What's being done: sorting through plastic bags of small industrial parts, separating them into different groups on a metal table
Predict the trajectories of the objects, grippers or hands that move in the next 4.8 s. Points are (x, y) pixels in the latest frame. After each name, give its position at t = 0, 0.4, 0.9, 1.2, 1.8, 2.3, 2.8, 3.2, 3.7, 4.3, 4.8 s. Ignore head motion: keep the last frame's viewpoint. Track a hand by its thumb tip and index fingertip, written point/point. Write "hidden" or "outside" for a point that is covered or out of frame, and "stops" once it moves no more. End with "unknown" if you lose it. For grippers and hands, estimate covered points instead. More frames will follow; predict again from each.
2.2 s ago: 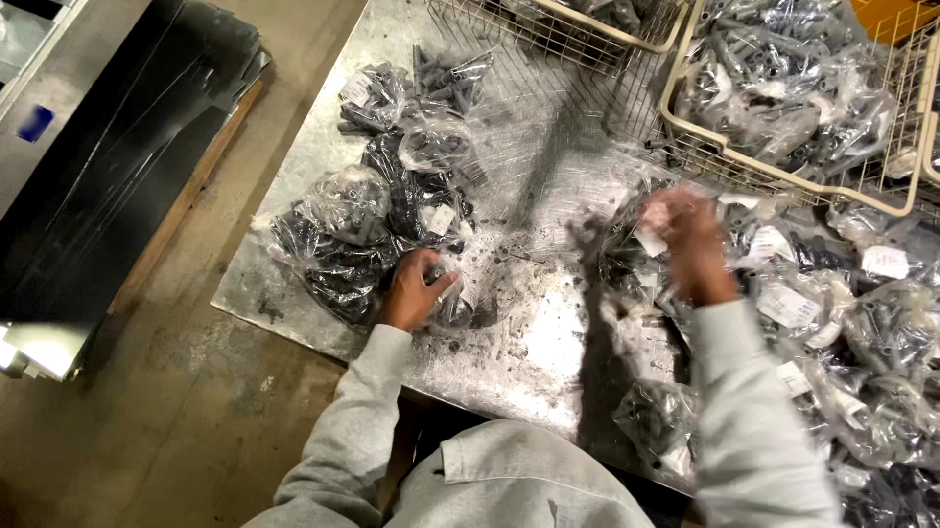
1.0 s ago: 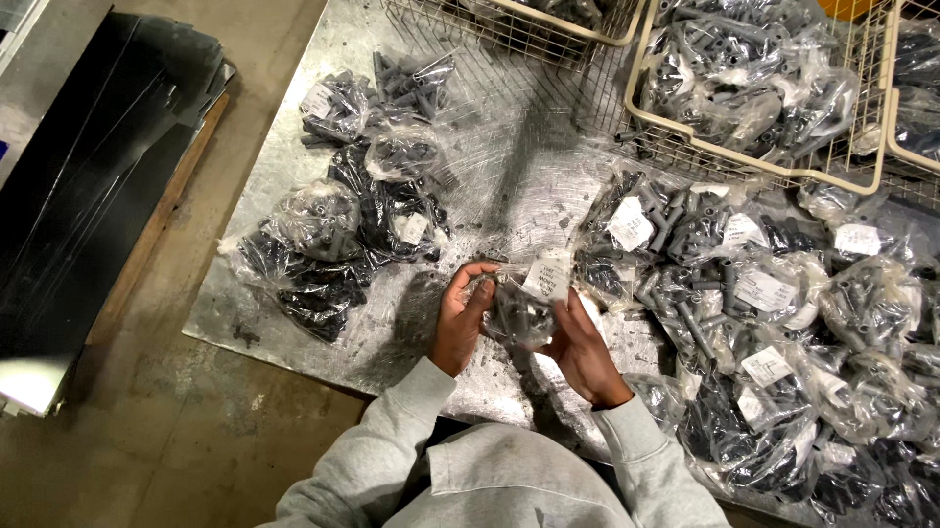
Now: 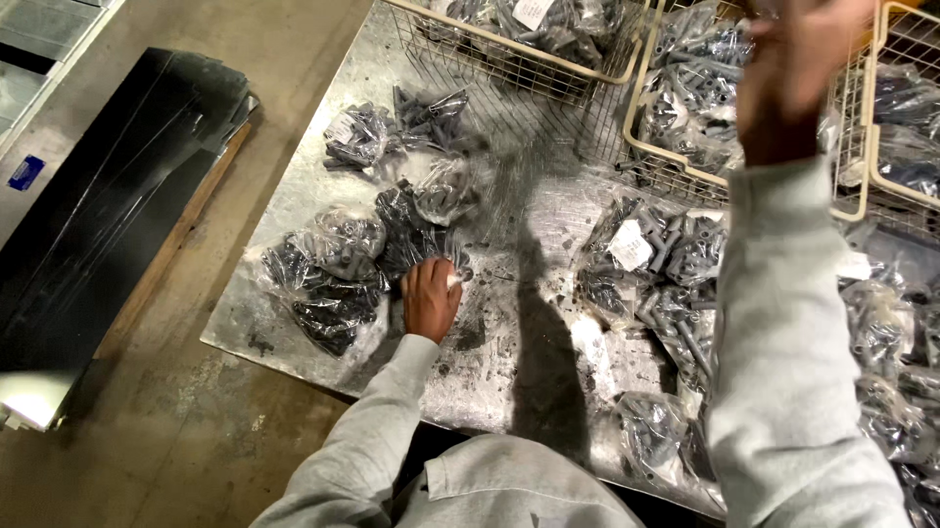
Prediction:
labeled bag of black parts: (416, 235) (520, 304) (664, 444) outside outside outside hidden hidden hidden hidden hidden
large bag of black parts: (320, 296) (320, 296) (320, 296) (326, 283) (423, 316) (757, 384) (759, 466) outside hidden hidden hidden
labeled clear bag of gray tubes: hidden hidden hidden hidden (868, 327) (868, 327) (868, 327) (868, 327) (860, 329) (845, 313) (801, 367)
left hand: (454, 280)/(450, 272) (560, 336)/(547, 324) (504, 352)/(512, 329) (364, 342)/(339, 315) (407, 319)/(412, 327) (735, 458)/(726, 427) (677, 354)/(705, 365) (895, 331)/(903, 340) (884, 348)/(903, 307) (853, 310)/(847, 298) (822, 357)/(827, 350)

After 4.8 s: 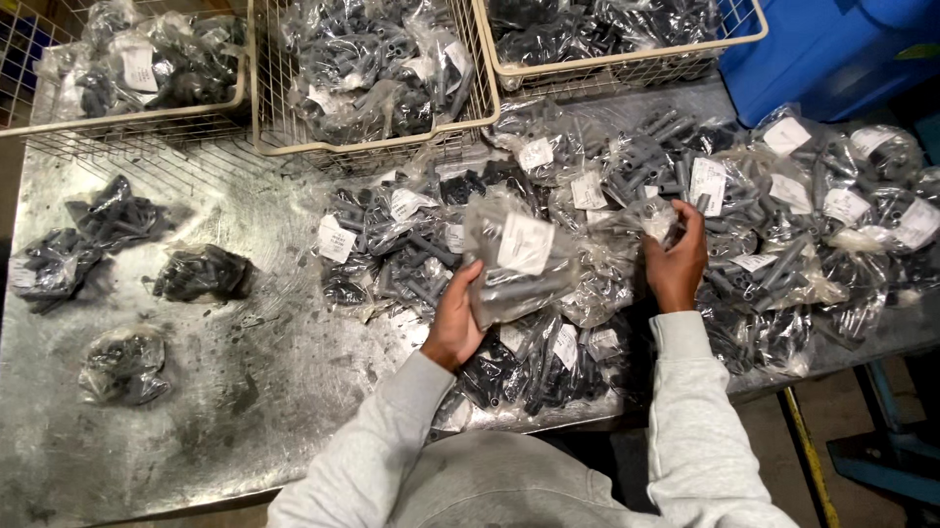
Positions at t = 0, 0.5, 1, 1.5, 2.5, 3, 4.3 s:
labeled clear bag of gray tubes: (519, 264) (476, 295) (437, 314) (350, 329) (265, 181) hidden hidden
clear bag of thick gray tubes: (651, 227) (661, 267) (574, 310) (465, 315) (477, 343) (460, 359) (441, 373)
bag of gray tubes with white label: (338, 238) (338, 238) (338, 238) (338, 238) (350, 235) (356, 234) (300, 261)
left hand: (480, 258)/(497, 246) (425, 292)/(461, 281) (397, 339)/(409, 303) (288, 355)/(296, 322) (162, 210)/(220, 179) (371, 267)/(340, 224) (369, 326)/(383, 340)
right hand: (645, 236)/(678, 203) (714, 239)/(695, 227) (609, 267)/(556, 260) (481, 302)/(451, 301) (477, 350)/(457, 350) (480, 379)/(448, 355) (468, 375)/(457, 361)

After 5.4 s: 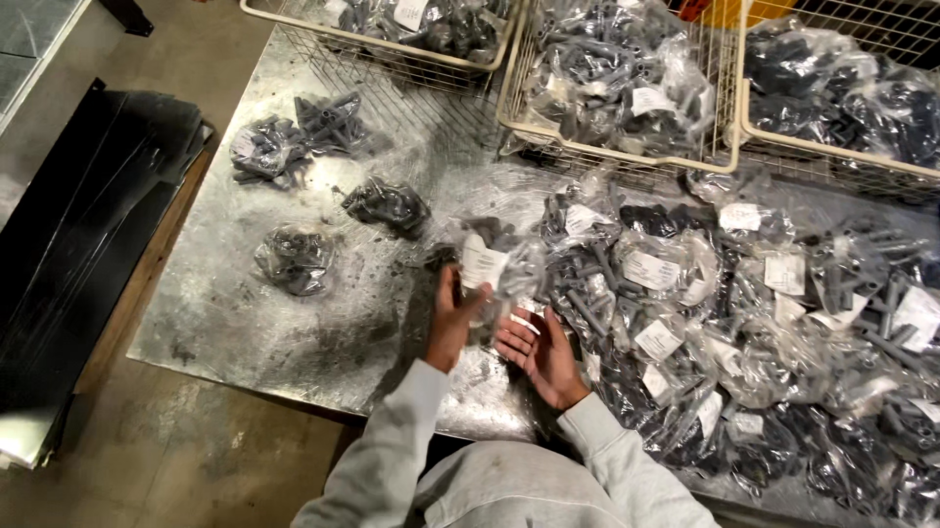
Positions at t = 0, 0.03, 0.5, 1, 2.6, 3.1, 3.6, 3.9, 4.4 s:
bag of gray tubes with white label: (493, 264) (496, 268) (485, 299) outside hidden hidden hidden hidden hidden
clear bag of black parts: (445, 258) (442, 261) (426, 300) (443, 325) hidden (891, 105) stops
loose gray tube: hidden hidden (515, 262) (515, 262) (515, 262) (517, 254) (504, 282) (508, 307) (633, 66)
loose gray tube: hidden hidden hidden (587, 306) (587, 306) (588, 299) (609, 254) (586, 249) (620, 287)
left hand: (491, 287)/(467, 270) (492, 293)/(470, 276) (447, 314)/(429, 318) (413, 327)/(400, 331) (559, 344)/(552, 320) (551, 283)/(543, 256) (511, 291)/(510, 279) (515, 316)/(515, 303) (640, 107)/(630, 41)
right hand: (545, 307)/(518, 310) (545, 305)/(516, 308) (493, 307)/(496, 306) outside unknown

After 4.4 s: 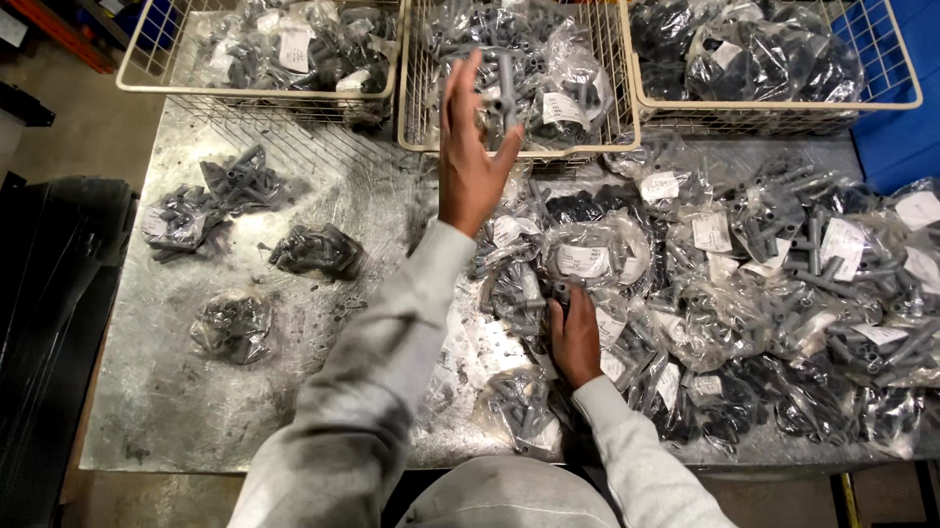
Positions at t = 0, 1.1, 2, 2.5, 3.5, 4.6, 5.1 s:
labeled bag of short gray tubes: hidden hidden (514, 300) (538, 326) (507, 338) (510, 303) (510, 303)
clear bag of small gray tubes: (519, 411) (519, 411) (519, 411) (519, 411) (519, 411) (512, 391) (511, 361)
left hand: (517, 130)/(484, 75) (545, 218)/(547, 209) (509, 271)/(500, 236) (494, 298)/(491, 266) (484, 361)/(468, 330) (496, 389)/(494, 365) (516, 439)/(518, 425)
right hand: (555, 302)/(560, 286) (659, 219)/(679, 194) (632, 371)/(645, 338) (549, 373)/(557, 313) (534, 377)/(538, 339) (556, 383)/(551, 378) (579, 344)/(529, 332)

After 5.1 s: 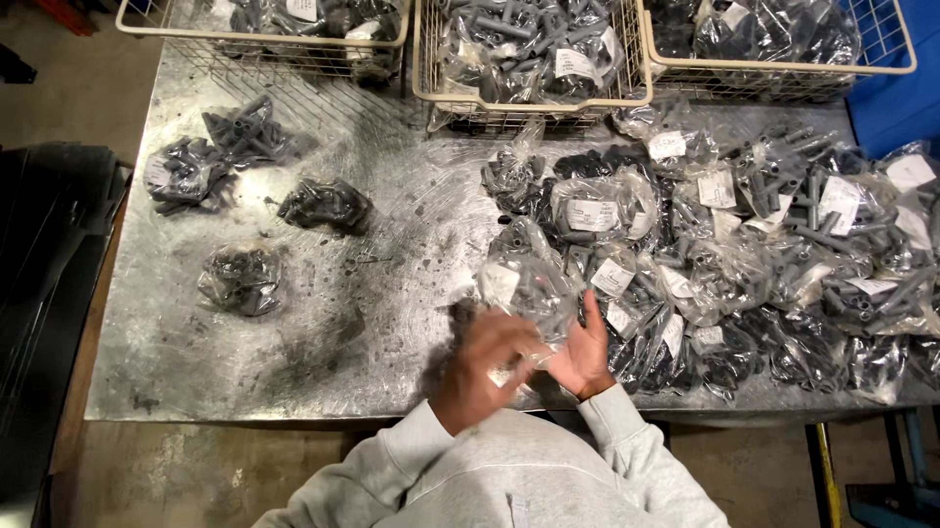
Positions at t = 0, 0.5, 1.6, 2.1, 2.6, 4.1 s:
clear bag of small gray tubes: (526, 301) (509, 308) outside outside outside hidden
small bag of dark parts: (325, 204) (325, 204) (325, 204) (343, 205) (402, 272) hidden
round clear bag of gray parts: (244, 279) (244, 279) (244, 279) (244, 279) (244, 279) (272, 266)
left hand: (537, 364)/(539, 350) (474, 301)/(471, 286) (223, 84)/(234, 58) (335, 211)/(299, 188) (369, 281)/(373, 256) (291, 283)/(263, 253)
right hand: (591, 285)/(541, 277) (548, 311)/(540, 293) (446, 57)/(452, 37) (465, 302)/(452, 298) (444, 243)/(408, 252) (383, 278)/(375, 276)

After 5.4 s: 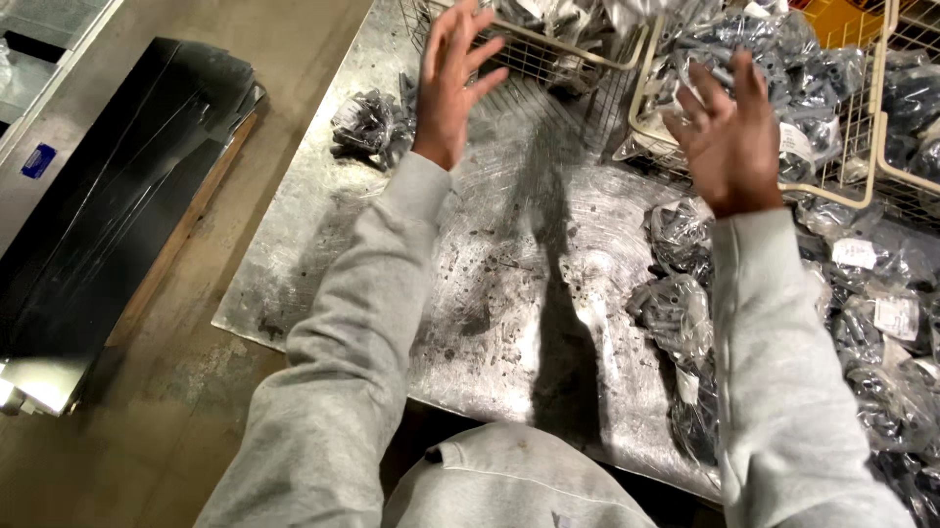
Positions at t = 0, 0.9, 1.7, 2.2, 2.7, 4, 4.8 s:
labeled bag of short gray tubes: (673, 315) (673, 315) (673, 315) (673, 315) (673, 315) (622, 335) (716, 374)
clear bag of long gray tubes: (408, 100) (528, 182) (575, 341) (611, 346) (675, 390) outside hidden
small bag of gray tubes: (369, 128) (369, 128) (431, 151) (539, 239) (576, 319) hidden hidden
left hand: (462, 32)/(471, 11) (517, 165)/(532, 175) (417, 143)/(395, 135) (498, 222)/(521, 237) (540, 299)/(570, 308) (618, 319)/(589, 299) (702, 414)/(707, 381)
right hand: (737, 74)/(732, 56) (565, 333)/(582, 307) (598, 346)/(588, 339) (640, 359)/(634, 346) (718, 411)/(709, 396) outside/(929, 271) (758, 358)/(699, 335)

